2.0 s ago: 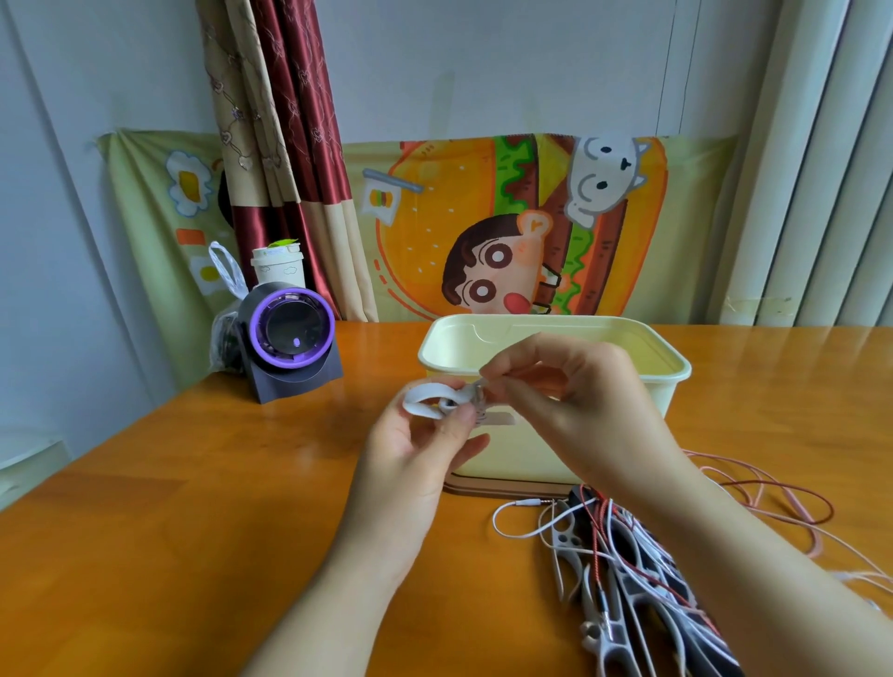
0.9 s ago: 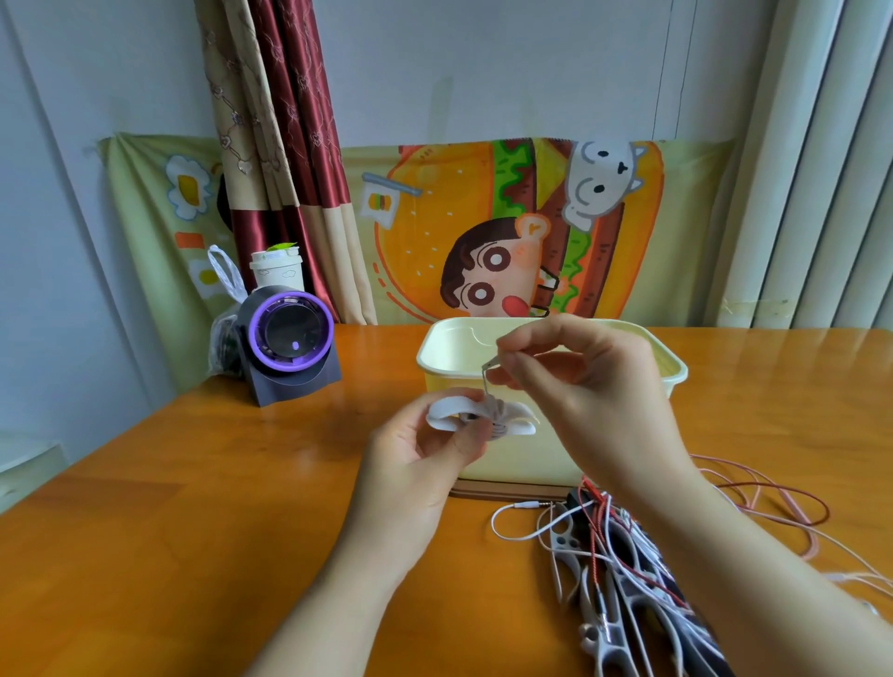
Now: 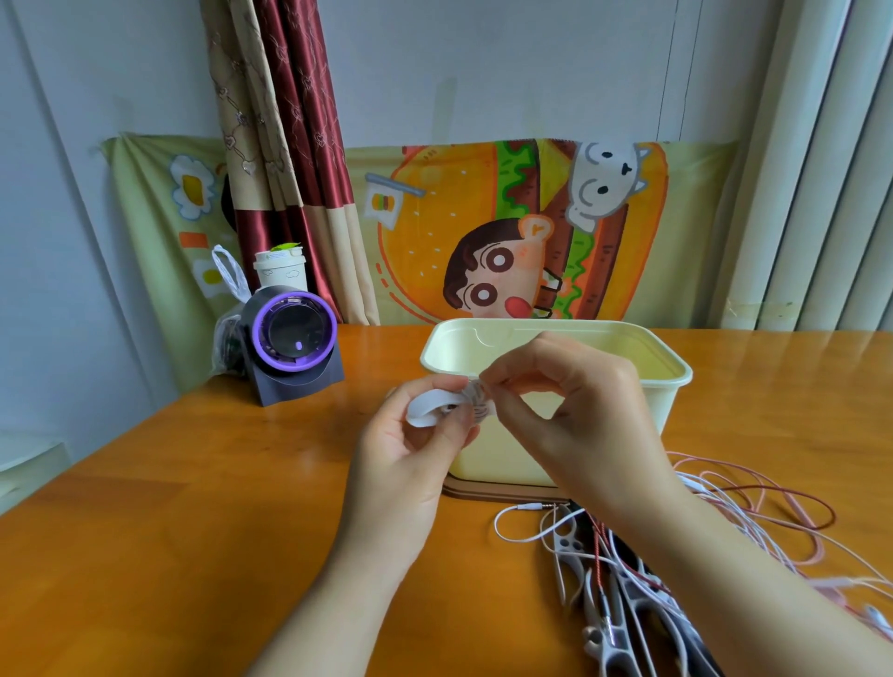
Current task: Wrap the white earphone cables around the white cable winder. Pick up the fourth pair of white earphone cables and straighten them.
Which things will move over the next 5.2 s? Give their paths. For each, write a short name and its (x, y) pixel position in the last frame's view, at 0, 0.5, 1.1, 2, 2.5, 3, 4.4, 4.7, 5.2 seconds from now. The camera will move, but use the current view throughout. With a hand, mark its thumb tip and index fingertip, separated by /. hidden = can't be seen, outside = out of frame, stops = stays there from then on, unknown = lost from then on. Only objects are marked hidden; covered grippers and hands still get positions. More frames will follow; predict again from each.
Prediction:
white cable winder with wound earphones: (460, 403) (461, 406) (461, 407) (449, 400) (453, 407) (466, 386) hidden hidden hidden
tangled pile of earphones: (739, 519) (739, 519) (739, 519) (739, 519) (739, 519) (739, 519) (850, 670) (837, 657) (753, 609)
left hand: (481, 400)/(477, 374) (478, 406)/(476, 383) (476, 407)/(473, 384) (473, 402)/(461, 376) (475, 411)/(465, 383) (449, 397)/(453, 365) (514, 443)/(526, 446) (534, 492)/(552, 486) (526, 464)/(551, 459)
right hand: (492, 386)/(480, 383) (490, 399)/(486, 394) (485, 415)/(495, 397) (480, 396)/(470, 392) (477, 404)/(471, 398) (494, 398)/(492, 374) (872, 613)/(825, 608) (817, 545)/(784, 535) (671, 482)/(670, 490)

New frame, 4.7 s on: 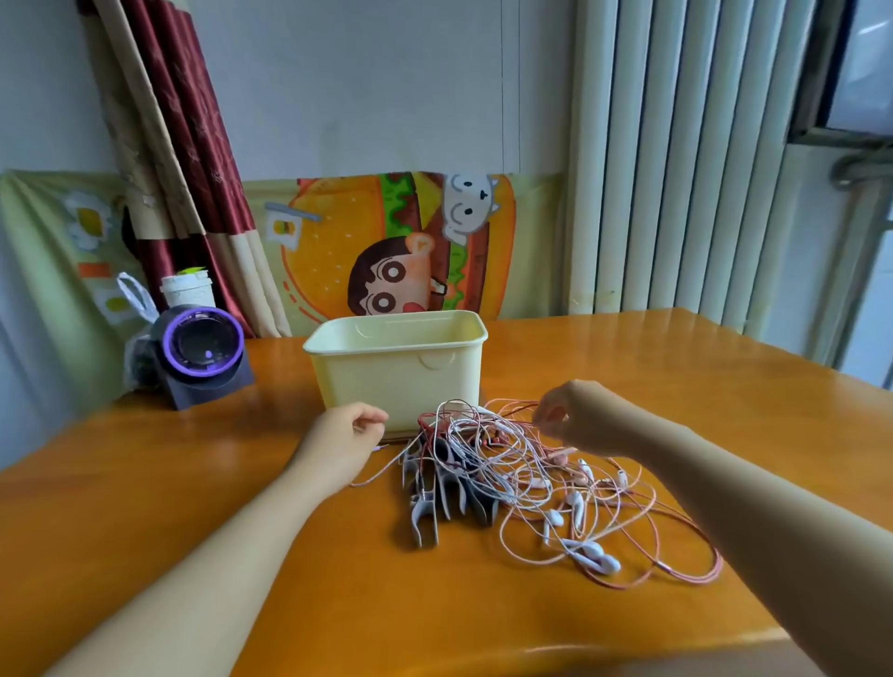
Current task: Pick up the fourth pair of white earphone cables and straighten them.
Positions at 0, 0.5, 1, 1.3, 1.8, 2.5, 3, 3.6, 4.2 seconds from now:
white wired earphones: hidden hidden (520, 361) (544, 299) (453, 214) (459, 157) (408, 121) (421, 245) (408, 241)
tangled pile of earphones: (547, 482) (526, 479) (539, 461) (517, 453) stops
left hand: (379, 421)/(392, 416) (366, 399)/(381, 393) (447, 318)/(462, 311) (483, 266)/(479, 243) (360, 164)/(405, 194) (351, 162)/(323, 182) (360, 201)/(393, 221) (424, 361)/(446, 387) (324, 304)/(361, 314)
right hand: (535, 422)/(526, 423) (485, 412)/(489, 419) (500, 319)/(506, 337) (486, 231)/(486, 245) (513, 248)/(515, 267) (520, 92)/(497, 144) (452, 121)/(421, 179) (453, 251)/(442, 301) (429, 213)/(418, 261)

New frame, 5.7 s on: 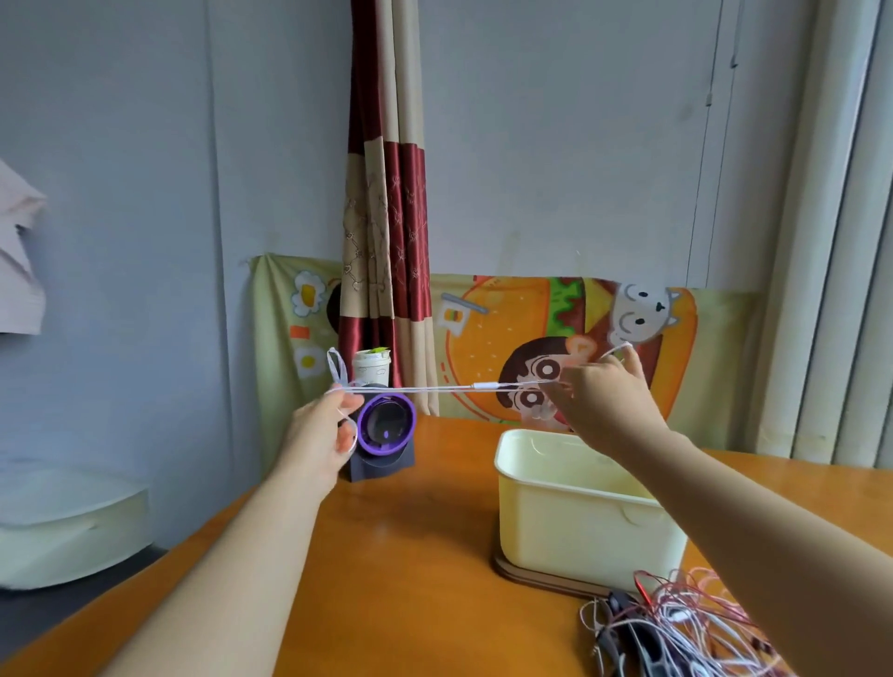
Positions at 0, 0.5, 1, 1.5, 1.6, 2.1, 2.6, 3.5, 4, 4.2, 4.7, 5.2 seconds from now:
white wired earphones: (484, 385) (495, 377) (528, 378) (560, 400) (557, 412) (569, 475) (569, 570) (539, 467) (457, 516) (467, 517) (477, 523) (480, 534)
gray cable winder: hidden hidden hidden hidden hidden hidden (613, 650) (613, 650) (613, 650) (611, 639) (609, 614) (606, 590)
left hand: (348, 391)/(359, 394) (298, 373)/(310, 371) (315, 344)/(318, 387) (371, 424)/(348, 427) (378, 430)/(354, 434) (456, 454)/(431, 422) (455, 444)/(478, 442) (499, 489)/(518, 511) (439, 432)/(460, 435) (455, 434)/(474, 437) (470, 439)/(491, 443) (507, 461)/(524, 471)
right hand: (545, 369)/(560, 400) (575, 364)/(592, 391) (590, 383)/(624, 379) (688, 401)/(674, 409) (666, 393)/(667, 409) (557, 405)/(563, 443) (540, 470)/(551, 494) (612, 414)/(600, 429) (575, 574)/(570, 586) (585, 608)/(584, 597) (608, 652)/(596, 607) (614, 556)/(605, 558)

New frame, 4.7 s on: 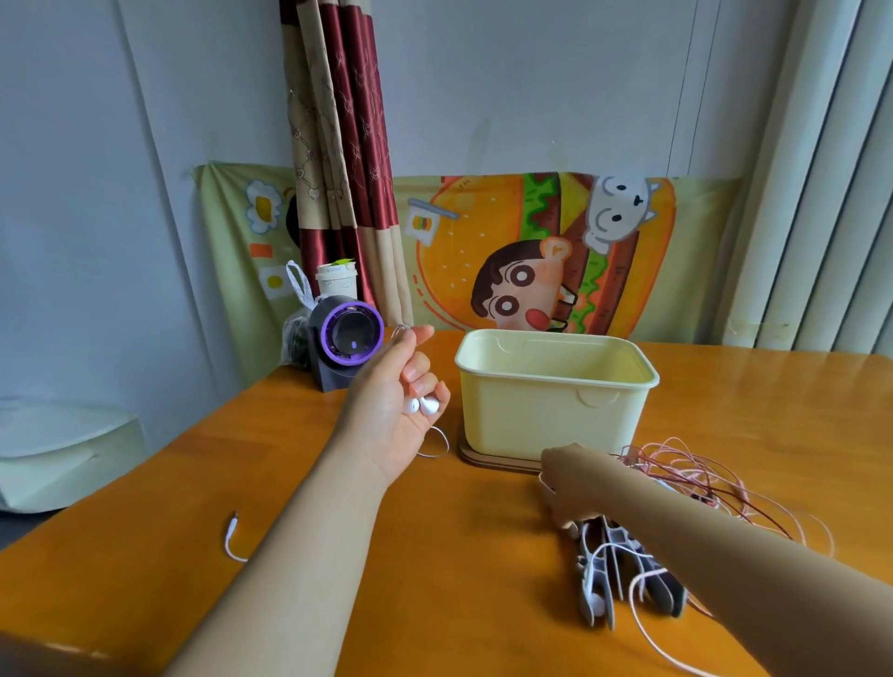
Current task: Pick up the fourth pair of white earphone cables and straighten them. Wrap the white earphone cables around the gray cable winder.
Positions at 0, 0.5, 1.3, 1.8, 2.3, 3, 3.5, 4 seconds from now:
white wired earphones: (423, 408) (432, 421) (393, 431) (503, 467) (458, 500) (550, 497) (548, 492) (546, 488)
gray cable winder: (552, 481) (551, 460) (552, 422) (524, 369) (499, 379) (508, 403) (519, 416) (519, 418)
left hand: (413, 328)/(435, 329) (458, 351)/(476, 360) (543, 432)/(532, 408) (509, 378)/(525, 387) (487, 373)/(505, 401) (505, 402)/(516, 422) (501, 413)/(523, 410) (525, 427)/(536, 425)
right hand: (558, 516)/(550, 481) (566, 435)/(558, 438) (578, 404)/(564, 418) (558, 342)/(534, 351) (497, 373)/(491, 421) (514, 394)/(515, 408) (516, 376)/(513, 383) (510, 373)/(510, 382)

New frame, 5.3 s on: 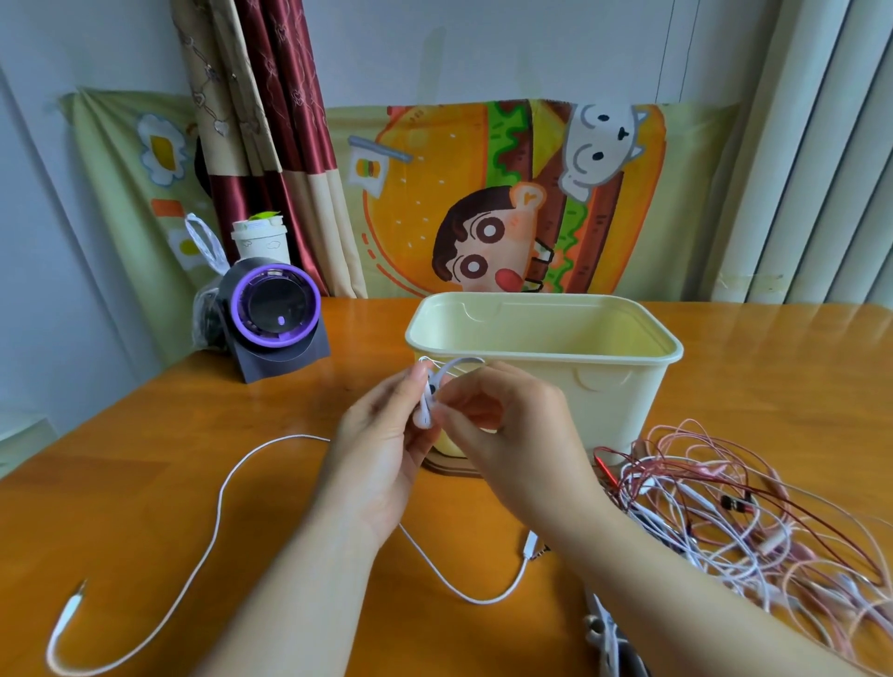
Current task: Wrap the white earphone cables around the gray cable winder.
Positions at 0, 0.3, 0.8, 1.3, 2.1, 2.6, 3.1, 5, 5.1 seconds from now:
white wired earphones: (529, 547) (523, 559) (529, 543) (530, 541) (533, 545) (535, 544) (510, 565) (517, 568) (517, 568)
gray cable winder: (437, 384) (433, 384) (444, 375) (440, 382) (502, 445) (500, 449) (486, 421) (451, 387) (439, 382)
left hand: (425, 361)/(450, 364) (416, 357)/(439, 355) (431, 370)/(448, 360) (433, 373)/(440, 359) (520, 449)/(503, 416) (502, 464)/(500, 420) (493, 430)/(505, 397) (444, 383)/(466, 368) (434, 377)/(463, 364)
right hand: (435, 410)/(429, 406) (415, 425)/(426, 394) (437, 401)/(431, 382) (449, 395)/(464, 390) (489, 342)/(463, 361) (466, 379)/(499, 446) (479, 420)/(472, 425) (468, 375)/(464, 364) (473, 372)/(461, 361)

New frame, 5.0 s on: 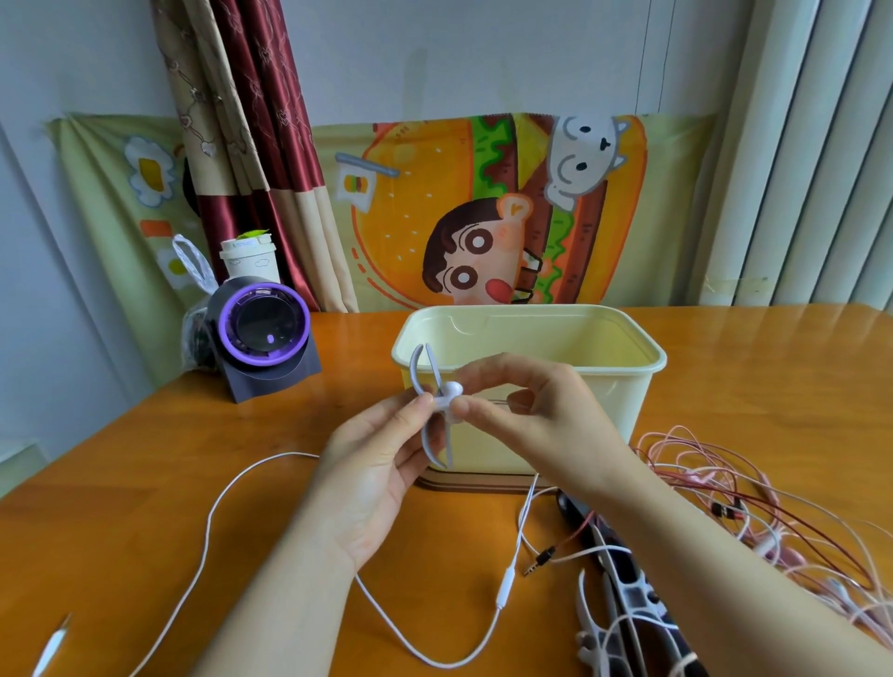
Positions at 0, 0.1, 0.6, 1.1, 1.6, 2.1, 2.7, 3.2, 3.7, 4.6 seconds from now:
white wired earphones: (505, 586) (505, 587) (519, 598) (542, 482) (426, 391) (451, 434) (487, 430) (432, 385) (458, 415) (439, 378)
gray cable winder: (435, 405) (424, 400) (400, 398) (494, 447) (410, 387) (439, 416) (471, 423) (416, 388) (443, 415) (426, 382)
left hand: (429, 401)/(451, 384) (418, 395)/(447, 381) (402, 393)/(423, 378) (503, 453)/(502, 425) (411, 388)/(426, 367) (445, 418)/(449, 400) (481, 422)/(486, 401) (418, 396)/(440, 371) (455, 411)/(446, 398) (421, 393)/(431, 364)
right hand: (451, 392)/(448, 381) (457, 389)/(445, 378) (438, 445)/(450, 464) (498, 331)/(506, 375) (446, 424)/(450, 462) (453, 398)/(458, 434) (489, 336)/(487, 352) (451, 428)/(448, 465) (453, 435)/(472, 467) (452, 412)/(464, 455)

